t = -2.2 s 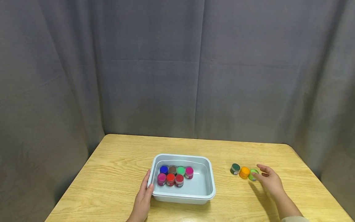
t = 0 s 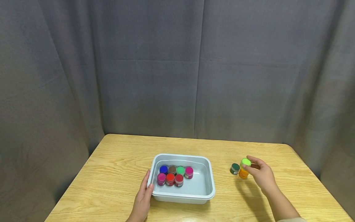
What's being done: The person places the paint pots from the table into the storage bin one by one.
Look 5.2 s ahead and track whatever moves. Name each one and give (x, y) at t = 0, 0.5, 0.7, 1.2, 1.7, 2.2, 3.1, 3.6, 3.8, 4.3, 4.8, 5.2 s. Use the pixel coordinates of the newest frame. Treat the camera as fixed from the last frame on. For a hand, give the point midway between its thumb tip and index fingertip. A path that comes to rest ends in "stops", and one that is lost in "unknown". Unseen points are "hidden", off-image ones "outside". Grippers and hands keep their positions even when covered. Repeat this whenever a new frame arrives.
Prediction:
lime green paint pot: (245, 163) (228, 162) (221, 162) (205, 164) (193, 169) (189, 174) (188, 181) stops
right hand: (241, 158) (224, 157) (218, 158) (203, 160) (191, 164) (187, 171) (186, 176) (185, 172) (187, 168) (201, 160) (220, 156) (232, 157)

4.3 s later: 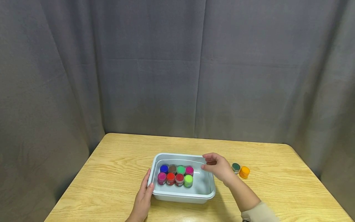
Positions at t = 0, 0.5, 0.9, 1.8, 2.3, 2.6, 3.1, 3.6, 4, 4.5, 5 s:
orange paint pot: (245, 172) (245, 172) (245, 172) (245, 172) (244, 172) (245, 171) (244, 165) (229, 159) (216, 158) (204, 160) (188, 167)
right hand: (201, 159) (220, 156) (232, 156) (241, 163) (241, 166) (241, 165) (239, 160) (225, 154) (213, 153) (201, 155) (185, 162)

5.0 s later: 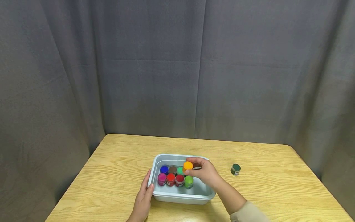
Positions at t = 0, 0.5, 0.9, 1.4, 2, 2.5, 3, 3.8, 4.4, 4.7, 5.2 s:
orange paint pot: (188, 168) (174, 176) (169, 180) (167, 183) (165, 185) stops
right hand: (185, 162) (172, 172) (167, 176) (165, 179) (165, 180) (166, 179) (177, 168) (205, 154) (224, 154) (230, 156) (232, 159)

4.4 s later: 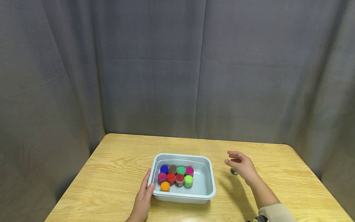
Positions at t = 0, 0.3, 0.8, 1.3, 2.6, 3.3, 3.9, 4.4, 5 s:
dark green paint pot: (234, 171) (234, 171) (234, 171) (235, 168) (227, 160) (205, 162) (186, 171) (177, 179) (174, 183)
right hand: (224, 154) (229, 156) (232, 159) (232, 161) (223, 154) (202, 157) (183, 166) (175, 174) (172, 178)

